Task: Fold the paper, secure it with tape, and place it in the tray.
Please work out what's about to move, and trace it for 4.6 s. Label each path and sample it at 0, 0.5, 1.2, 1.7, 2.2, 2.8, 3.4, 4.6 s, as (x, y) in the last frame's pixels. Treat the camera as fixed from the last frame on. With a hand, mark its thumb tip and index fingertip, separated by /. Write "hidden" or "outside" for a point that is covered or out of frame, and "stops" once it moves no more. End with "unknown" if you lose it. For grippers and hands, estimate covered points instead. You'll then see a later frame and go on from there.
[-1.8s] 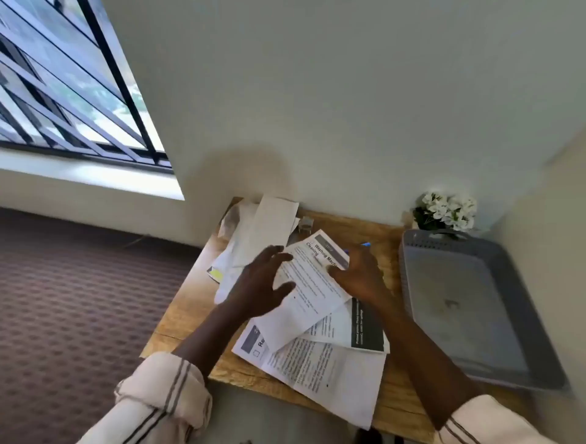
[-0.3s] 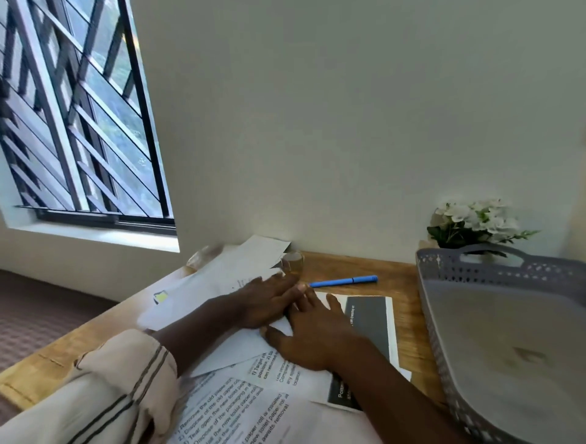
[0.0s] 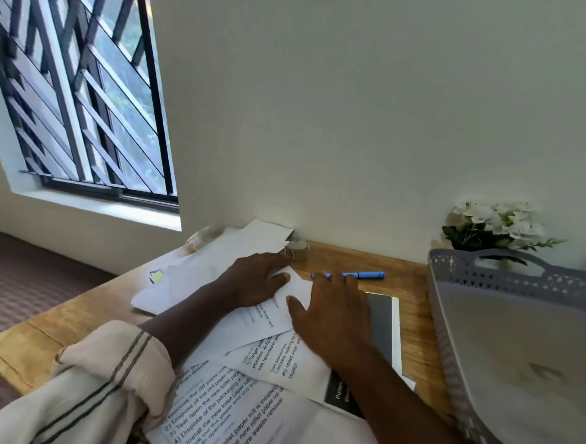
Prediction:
white printed sheet (washing machine instructions): (256, 319) (265, 301) (268, 322) (285, 299) (282, 302) (279, 292) (295, 299) hidden
white envelope with yellow strip: (240, 247) (240, 247) (240, 247) (240, 247) (240, 247) (240, 247) (250, 245) (338, 288)
left hand: (286, 273)/(291, 257) (269, 271)/(286, 228) (268, 284)/(278, 284) (274, 266)/(285, 247) (296, 281)/(272, 285) (265, 265)/(245, 263) (246, 264)/(222, 251) (260, 285)/(291, 271)
right hand: (289, 290)/(313, 280) (306, 273)/(308, 267) (288, 300)/(312, 292) (313, 264)/(314, 256) (290, 305)/(293, 299) (290, 310)/(300, 294) (309, 296)/(322, 277) (286, 305)/(312, 286)

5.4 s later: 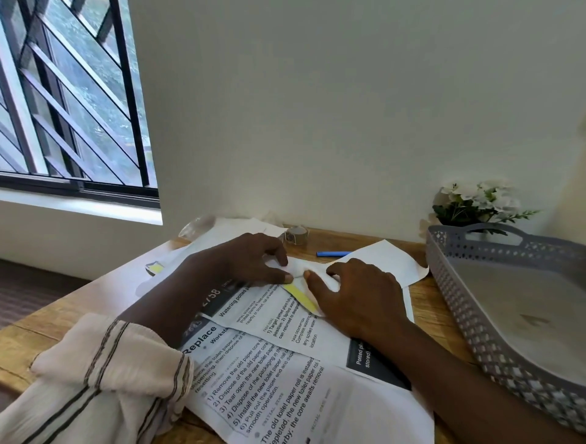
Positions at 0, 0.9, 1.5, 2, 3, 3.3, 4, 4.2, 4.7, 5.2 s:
white printed sheet (washing machine instructions): hidden (227, 262) (223, 270) (243, 288) (255, 296) (251, 295) (252, 285) (248, 283) (244, 280) hidden
white envelope with yellow strip: (366, 264) (327, 265) (378, 259) (454, 278) (431, 285) (417, 281) (407, 298) (424, 303) (440, 307) (395, 295)
left hand: (289, 277)/(287, 263) (244, 225)/(235, 238) (203, 260)/(212, 247) (231, 276)/(232, 272) (274, 270)/(260, 269) (252, 290)/(251, 270) (256, 265)/(241, 245) (248, 272)/(236, 256) (264, 259)/(246, 260) (270, 272)/(260, 261)
right hand: (308, 270)/(327, 272) (302, 274)/(323, 281) (305, 266)/(326, 280) (320, 264)/(324, 270) (309, 279)/(303, 273) (308, 275)/(315, 280) (288, 289)/(305, 277) (288, 288)/(305, 276) (277, 294)/(291, 273) (280, 287)/(287, 264)

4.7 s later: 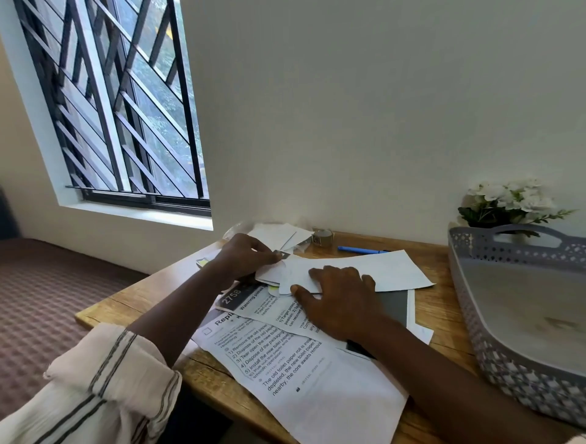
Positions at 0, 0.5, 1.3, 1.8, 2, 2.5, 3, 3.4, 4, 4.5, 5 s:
white envelope with yellow strip: (355, 269) (346, 267) (332, 269) (334, 269) (336, 270) (342, 269) (297, 247) (312, 285) (310, 282) (325, 278) (317, 286)
small tape roll: (322, 238) (322, 238) (322, 238) (322, 238) (322, 238) (322, 238) (322, 238) (322, 238) (322, 238) (324, 236) (341, 242)
left hand: (286, 256)/(273, 257) (292, 268)/(285, 258) (277, 257)/(269, 244) (244, 267)/(253, 253) (256, 273)/(252, 257) (270, 253)/(265, 271) (258, 249)/(256, 241) (266, 275)/(280, 266) (294, 280)/(295, 265) (318, 240)/(325, 226) (334, 254)/(335, 249)
right hand: (293, 284)/(310, 268) (296, 278)/(306, 260) (291, 292)/(296, 274) (284, 296)/(284, 277) (284, 297)/(284, 278) (283, 299)/(286, 277) (314, 248)/(323, 206) (298, 290)/(290, 272) (315, 280)/(332, 252) (305, 290)/(309, 272) (362, 251)/(365, 229)

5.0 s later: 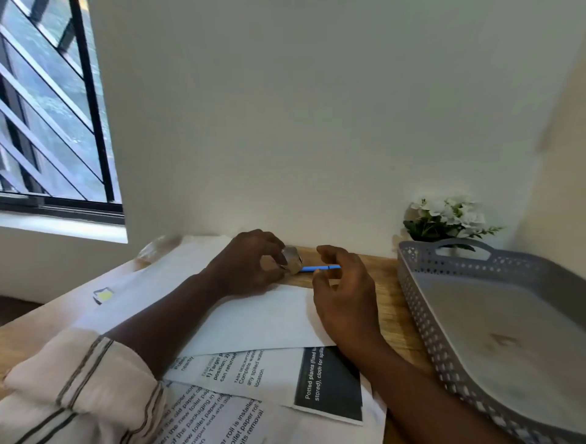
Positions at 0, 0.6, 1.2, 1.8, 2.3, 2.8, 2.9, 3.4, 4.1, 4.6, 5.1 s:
white envelope with yellow strip: (261, 320) (261, 320) (261, 320) (261, 320) (261, 320) (261, 320) (261, 320) (261, 320) (261, 320) (261, 320) (277, 320)
small tape roll: (289, 260) (312, 270) (269, 247) hidden hidden (265, 259) stops
small piece of tape: hidden hidden (333, 260) (317, 264) (322, 268) (328, 289) (329, 292) (330, 297) (335, 299) (334, 297) hidden
left hand: (282, 274)/(283, 268) (304, 274)/(302, 268) (269, 253)/(266, 240) (302, 258)/(301, 261) (317, 267)/(313, 271) (311, 285)/(317, 281) (312, 286)/(317, 280) (314, 288)/(320, 277) (315, 292)/(320, 267) (323, 288)/(304, 282) (311, 277)/(297, 279)
right hand: (316, 272)/(318, 247) (328, 265)/(327, 266) (336, 251)/(339, 259) (319, 268)/(324, 260) (323, 266)/(327, 272) (334, 288)/(335, 293) (333, 289)/(336, 295) (329, 295)/(339, 288) (343, 294)/(345, 298) (347, 293)/(342, 299) (326, 276)/(339, 291)

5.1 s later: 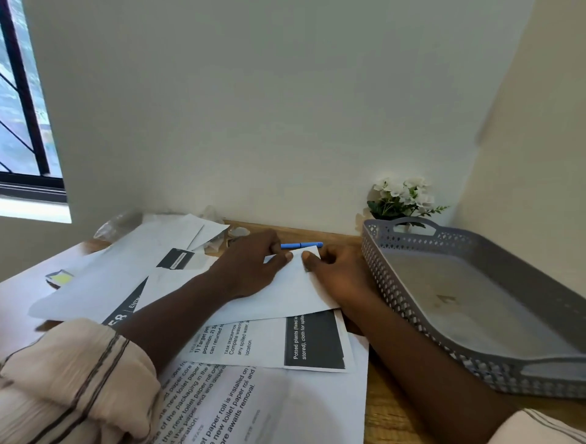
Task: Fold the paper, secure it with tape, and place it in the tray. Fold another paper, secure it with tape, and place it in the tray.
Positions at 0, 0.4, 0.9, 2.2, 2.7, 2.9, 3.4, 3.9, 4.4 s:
white envelope with yellow strip: (261, 293) (281, 258) (474, 234) (431, 291) stops
printed sheet with dark bands (2758): (256, 341) (256, 341) (256, 341) (210, 308) (209, 296) (222, 296) (239, 303) (229, 298) (242, 293)
left hand: (287, 253)/(274, 255) (292, 217)/(286, 200) (346, 297)/(351, 264) (187, 276)/(152, 257) (152, 276)/(134, 265) (180, 258)/(174, 249) (224, 293)/(227, 269) (217, 261)/(192, 259) (232, 281)/(195, 263)
right hand: (302, 251)/(313, 265) (315, 210)/(317, 217) (576, 244)/(551, 214) (220, 329)/(217, 288) (222, 329)/(222, 284) (222, 333)/(223, 284) (226, 339)/(226, 283) (220, 328)/(230, 278) (224, 312)/(245, 264)

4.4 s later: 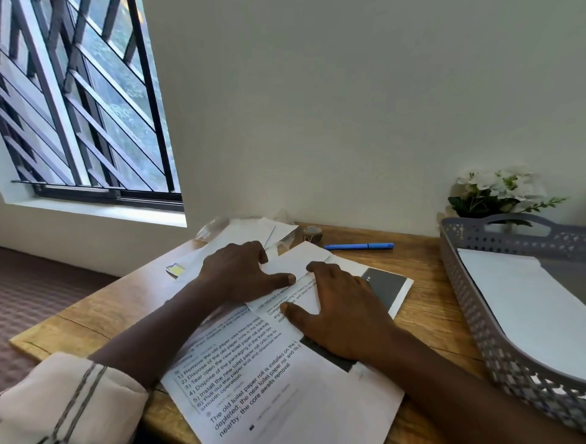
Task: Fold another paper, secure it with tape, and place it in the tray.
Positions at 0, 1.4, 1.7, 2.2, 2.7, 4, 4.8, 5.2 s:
printed sheet with dark bands (2758): (302, 288) (282, 289) (279, 271) (299, 281) (281, 287) (279, 300) (263, 328) (268, 276)
white envelope with yellow strip: (233, 236) (233, 236) (233, 236) (233, 236) (231, 248) (320, 273) (352, 280) (365, 278)
left hand: (294, 277)/(266, 260) (289, 280)/(249, 266) (271, 252)/(264, 239) (306, 302)/(302, 284) (227, 262)/(193, 242) (281, 286)/(274, 266) (279, 321)/(287, 277) (285, 307)/(265, 269)
right hand: (282, 302)/(305, 262) (298, 287)/(305, 283) (300, 289)/(302, 285) (307, 285)/(306, 284) (302, 286)/(305, 284) (328, 283)/(332, 277) (283, 291)/(313, 271) (307, 270)/(320, 261)

